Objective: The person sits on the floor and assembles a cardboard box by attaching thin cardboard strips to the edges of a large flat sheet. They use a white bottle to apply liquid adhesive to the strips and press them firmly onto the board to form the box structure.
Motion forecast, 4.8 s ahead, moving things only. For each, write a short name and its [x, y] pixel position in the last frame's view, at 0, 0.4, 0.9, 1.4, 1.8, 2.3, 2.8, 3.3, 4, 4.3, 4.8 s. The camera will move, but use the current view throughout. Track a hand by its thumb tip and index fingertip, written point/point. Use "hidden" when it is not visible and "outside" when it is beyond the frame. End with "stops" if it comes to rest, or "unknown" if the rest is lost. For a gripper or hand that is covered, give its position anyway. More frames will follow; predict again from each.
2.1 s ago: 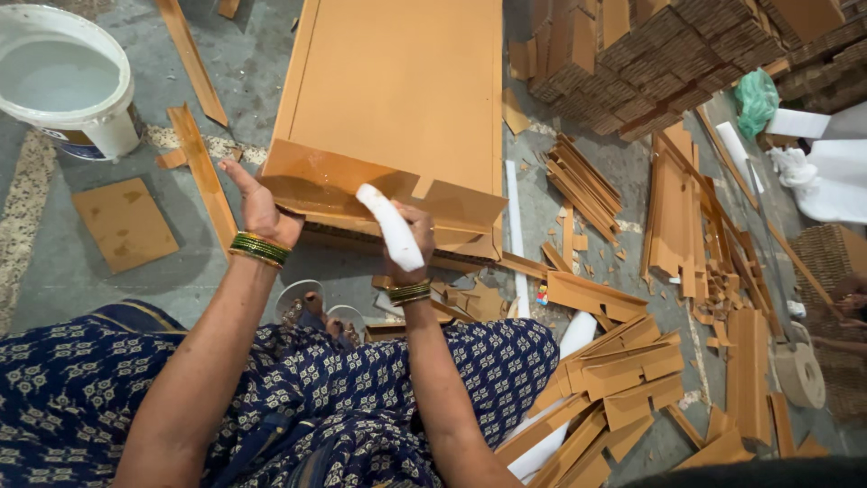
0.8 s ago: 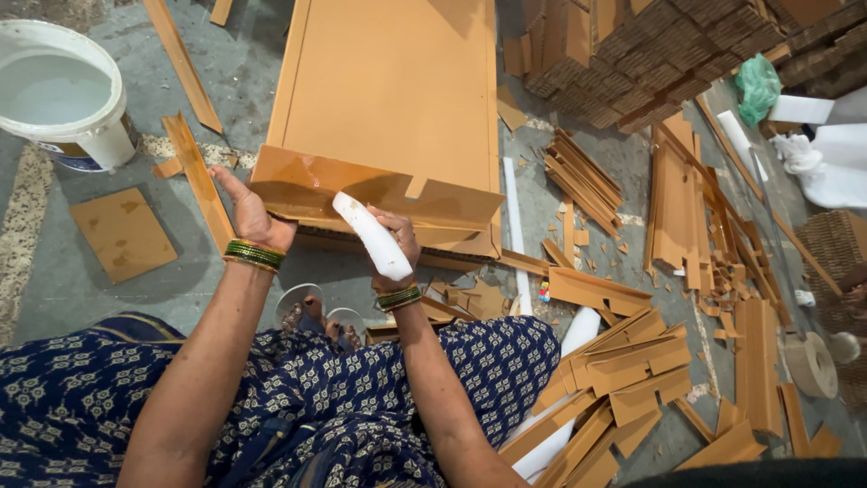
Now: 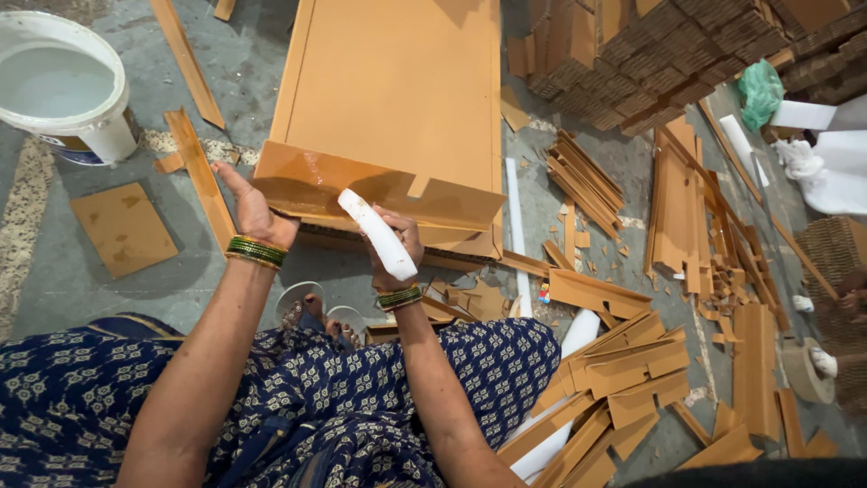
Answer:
white foam applicator: [378, 233] [378, 234] [377, 235] [376, 234] [376, 234] [375, 233] [375, 233] [375, 234] [376, 226] [371, 205] [301, 179]
left hand: [210, 168]/[284, 149] [210, 167]/[283, 147] [208, 169]/[279, 150] [209, 168]/[279, 148] [209, 168]/[274, 149] [209, 168]/[279, 147] [209, 167]/[277, 148] [209, 169]/[278, 149] [202, 158]/[276, 134] [226, 159]/[273, 133] [232, 158]/[278, 139]
right hand: [362, 228]/[384, 218] [362, 230]/[384, 220] [362, 232]/[382, 220] [362, 231]/[382, 220] [359, 230]/[380, 219] [358, 230]/[378, 219] [359, 230]/[379, 219] [359, 232]/[378, 220] [355, 225]/[378, 213] [357, 204]/[368, 184] [292, 181]/[297, 146]

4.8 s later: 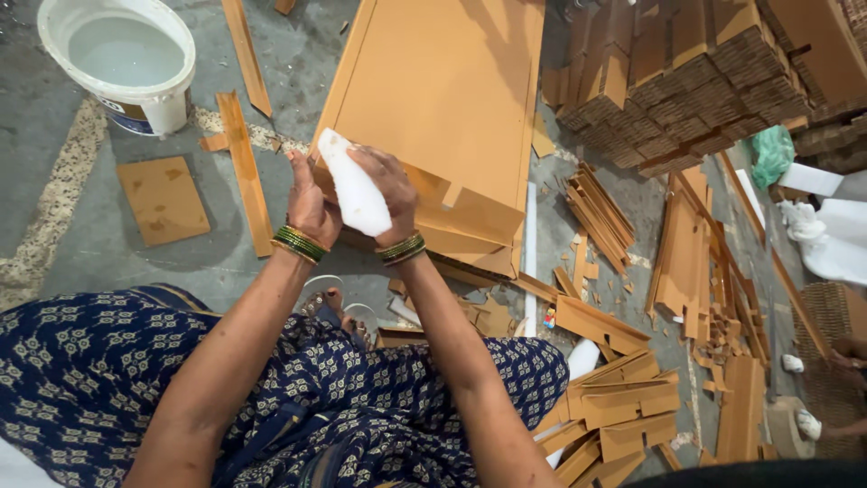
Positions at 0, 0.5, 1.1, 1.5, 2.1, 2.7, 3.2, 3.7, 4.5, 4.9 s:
white foam applicator: [355, 183] [388, 200] [340, 155] [147, 25] [135, 57] [196, 38] [375, 70] [409, 208] [370, 187] [396, 185]
folded notched cardboard strip: [416, 198] [412, 197] [419, 185] [407, 201] [406, 203] [407, 205] [399, 205] [413, 200] [417, 207] [423, 207]
left hand: [287, 153]/[330, 139] [285, 154]/[337, 140] [253, 154]/[318, 131] [249, 181]/[314, 162] [254, 183]/[312, 165] [257, 180]/[309, 165] [249, 159]/[301, 143] [263, 156]/[331, 133] [263, 161]/[336, 132] [265, 164]/[343, 131]
right hand: [345, 184]/[357, 151] [377, 186]/[389, 170] [323, 173]/[322, 150] [155, 51]/[171, 24] [168, 71]/[141, 33] [189, 38]/[200, 42] [387, 87]/[354, 67] [404, 219]/[408, 200] [360, 185]/[375, 163] [382, 199]/[384, 181]

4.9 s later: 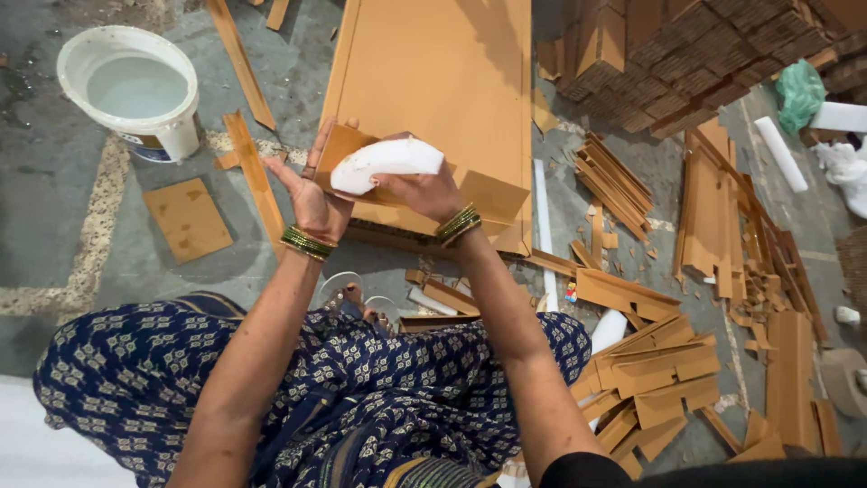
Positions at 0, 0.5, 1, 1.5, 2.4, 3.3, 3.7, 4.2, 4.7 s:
white foam applicator: [386, 161] [395, 182] [444, 197] [379, 197] [407, 183] [429, 192] [401, 156] [401, 183] [475, 208]
folded notched cardboard strip: [420, 183] [423, 187] [416, 180] [423, 184] [390, 172] [402, 188] [386, 174] [396, 183] [407, 175]
left hand: [261, 158]/[333, 118] [310, 146]/[332, 130] [300, 143]/[330, 127] [304, 149]/[327, 127] [271, 180]/[325, 107] [250, 168]/[317, 113] [268, 171]/[321, 107] [324, 205]/[346, 110] [344, 216]/[334, 100]
right hand: [375, 177]/[374, 159] [392, 191]/[390, 169] [434, 202]/[437, 183] [377, 205]/[373, 178] [394, 195]/[403, 177] [417, 206]/[419, 191] [384, 174]/[388, 154] [387, 195]/[392, 175] [454, 217]/[466, 196]

